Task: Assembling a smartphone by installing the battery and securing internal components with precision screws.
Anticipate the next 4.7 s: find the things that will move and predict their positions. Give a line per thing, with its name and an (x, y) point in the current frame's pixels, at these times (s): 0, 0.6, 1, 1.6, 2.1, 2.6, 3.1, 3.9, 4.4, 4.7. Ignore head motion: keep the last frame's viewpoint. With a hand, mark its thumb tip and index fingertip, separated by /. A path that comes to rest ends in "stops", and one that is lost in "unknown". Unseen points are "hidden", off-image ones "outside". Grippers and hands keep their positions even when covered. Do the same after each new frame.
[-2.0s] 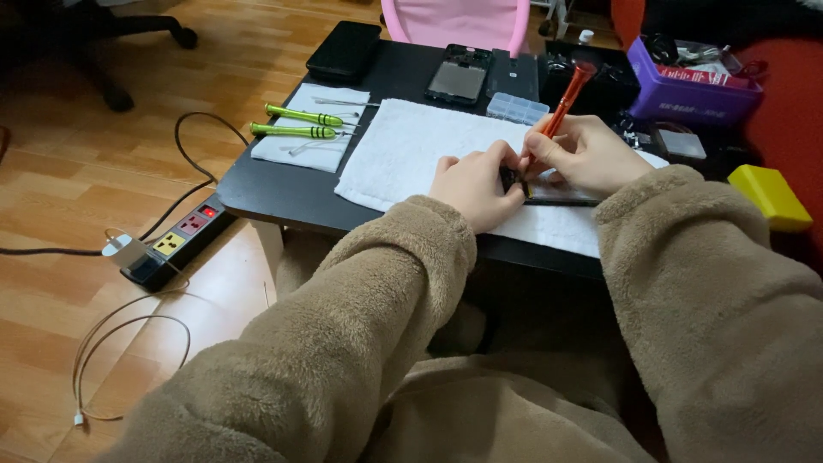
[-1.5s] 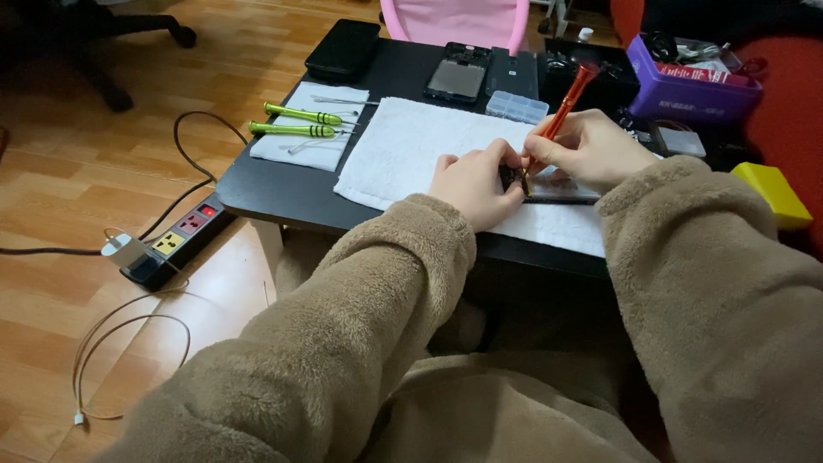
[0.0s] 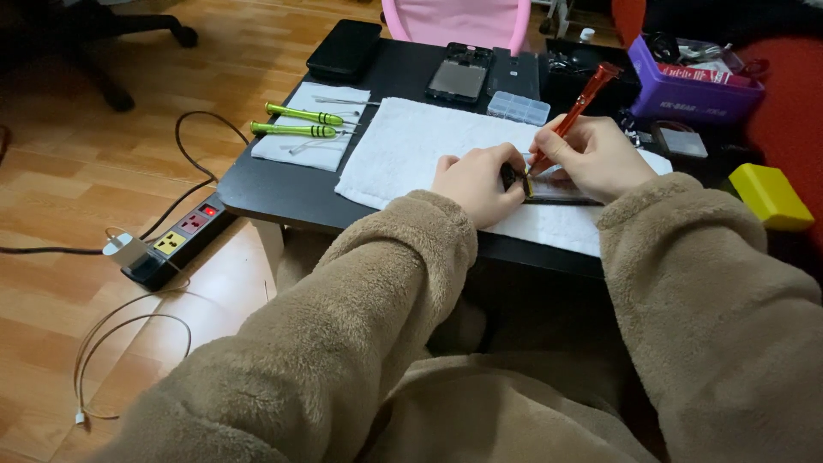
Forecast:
red precision screwdriver: (570, 117) (573, 124) (589, 155) (589, 132) (601, 125) (588, 128) (524, 174) (540, 124) (514, 135) (516, 131)
open smartphone body with battery: (563, 190) (565, 179) (575, 181) (584, 175) (577, 142) (553, 135) (480, 93) (527, 167) (525, 184) (530, 186)
left hand: (520, 186)/(523, 170) (519, 186)/(519, 161) (522, 193)/(524, 155) (525, 187)/(539, 142) (516, 140)/(537, 125) (501, 129)/(512, 115) (416, 111)/(411, 87) (486, 165)/(472, 137) (491, 177)/(481, 159) (488, 177)/(494, 158)
right hand: (529, 129)/(526, 145) (562, 144)/(557, 153) (576, 207)/(573, 163) (585, 198)/(589, 153) (592, 161)/(575, 141) (573, 147)/(575, 121) (509, 180)/(499, 172) (526, 138)/(526, 147) (507, 156)/(507, 163) (506, 156)/(505, 162)

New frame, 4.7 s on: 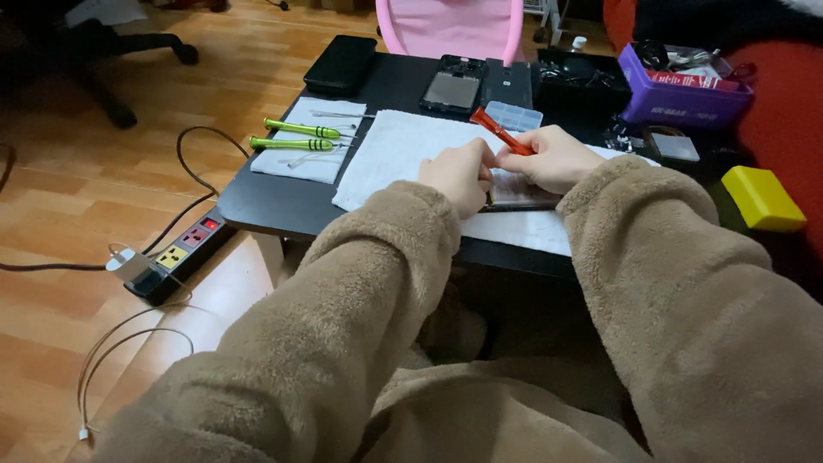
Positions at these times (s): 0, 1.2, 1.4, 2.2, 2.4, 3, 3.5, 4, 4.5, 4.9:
red precision screwdriver: (509, 140) (510, 145) (510, 144) (509, 144) (572, 115) (561, 129) (562, 127) (559, 127) (547, 120) (529, 127)
left hand: (484, 185)/(489, 166) (495, 170)/(483, 179) (494, 176)/(490, 181) (492, 175)/(492, 174) (490, 172)/(491, 177) (488, 167)/(490, 172) (485, 166)/(489, 170) (487, 167)/(490, 170) (466, 164)/(494, 172) (482, 190)/(487, 185)
right hand: (500, 164)/(500, 171) (493, 169)/(497, 175) (493, 165)/(497, 174) (499, 164)/(501, 177) (546, 118)/(529, 135) (537, 120)/(525, 139) (538, 118)/(526, 136) (533, 120)/(521, 137) (518, 120)/(519, 136) (496, 134)/(499, 148)

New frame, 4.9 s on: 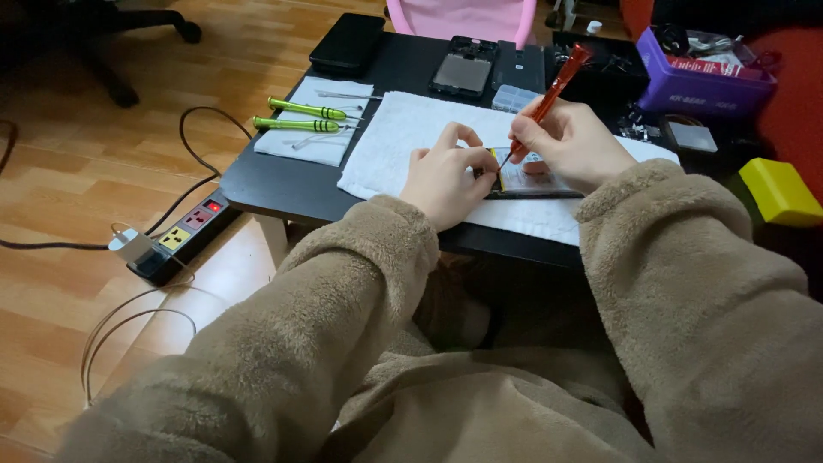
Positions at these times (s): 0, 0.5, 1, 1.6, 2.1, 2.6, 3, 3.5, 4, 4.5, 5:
red precision screwdriver: (541, 111) (541, 111) (533, 110) (530, 114) (534, 118) (535, 120) (535, 117) (535, 117) (535, 117) (526, 117) (516, 115)
right hand: (507, 118)/(509, 133) (509, 119)/(508, 134) (501, 122)/(502, 138) (494, 126)/(495, 142) (497, 129)/(497, 143) (495, 129)/(495, 142) (494, 128)/(495, 143) (495, 129)/(495, 142) (496, 126)/(497, 141) (497, 126)/(497, 139) (490, 125)/(489, 134)

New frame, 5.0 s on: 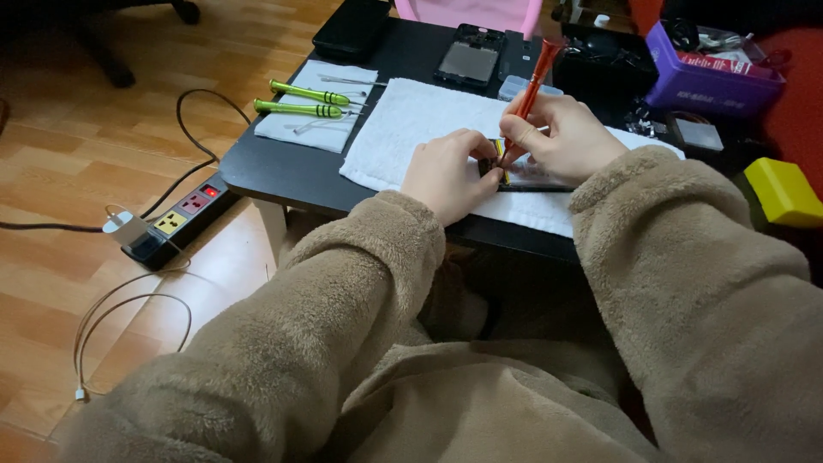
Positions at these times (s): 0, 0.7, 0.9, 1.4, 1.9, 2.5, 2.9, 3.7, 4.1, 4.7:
red precision screwdriver: (525, 107) (519, 105) (515, 105) (526, 107) (534, 107) (536, 108) (540, 109) (534, 107) (542, 96) (524, 92)
left hand: (501, 172)/(492, 155) (500, 174)/(495, 156) (499, 174)/(496, 157) (499, 173)/(496, 155) (500, 172)/(495, 155) (500, 172)/(495, 155) (499, 171)/(496, 155) (500, 172)/(496, 155) (505, 172)/(504, 160) (510, 155)/(498, 160)
right hand: (498, 116)/(497, 125) (496, 112)/(493, 127) (492, 111)/(490, 124) (500, 114)/(496, 126) (502, 114)/(500, 130) (503, 118)/(499, 132) (504, 116)/(501, 131) (496, 119)/(501, 133) (488, 117)/(524, 148) (512, 105)/(499, 89)

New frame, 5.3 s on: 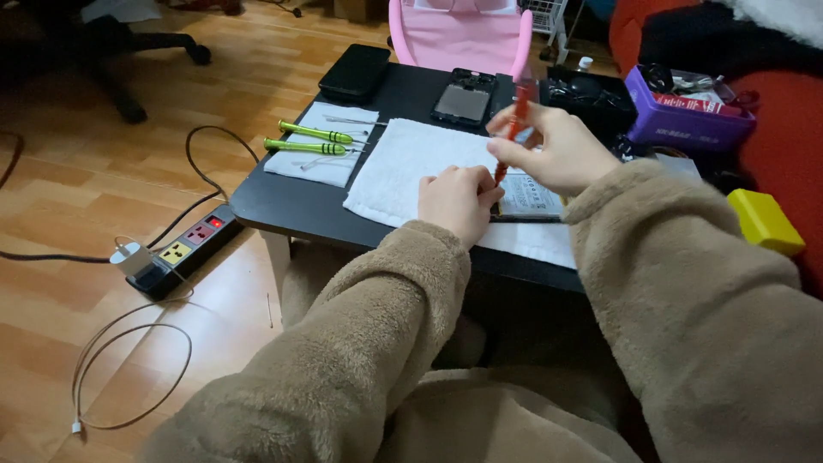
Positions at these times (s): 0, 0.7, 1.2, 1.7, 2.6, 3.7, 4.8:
red precision screwdriver: (512, 134) (514, 138) (514, 137) (506, 136) (515, 138) (517, 138) (528, 141)
left hand: (502, 189)/(491, 192) (500, 193)/(492, 191) (497, 190)/(494, 197) (498, 190)/(494, 198) (497, 191)/(493, 199) (497, 193)/(493, 193) (486, 203)/(494, 167)
right hand: (492, 146)/(489, 132) (507, 147)/(492, 129) (504, 133)/(495, 128) (481, 133)/(492, 138) (498, 139)/(521, 144) (498, 142)/(504, 144) (513, 144)/(518, 147)

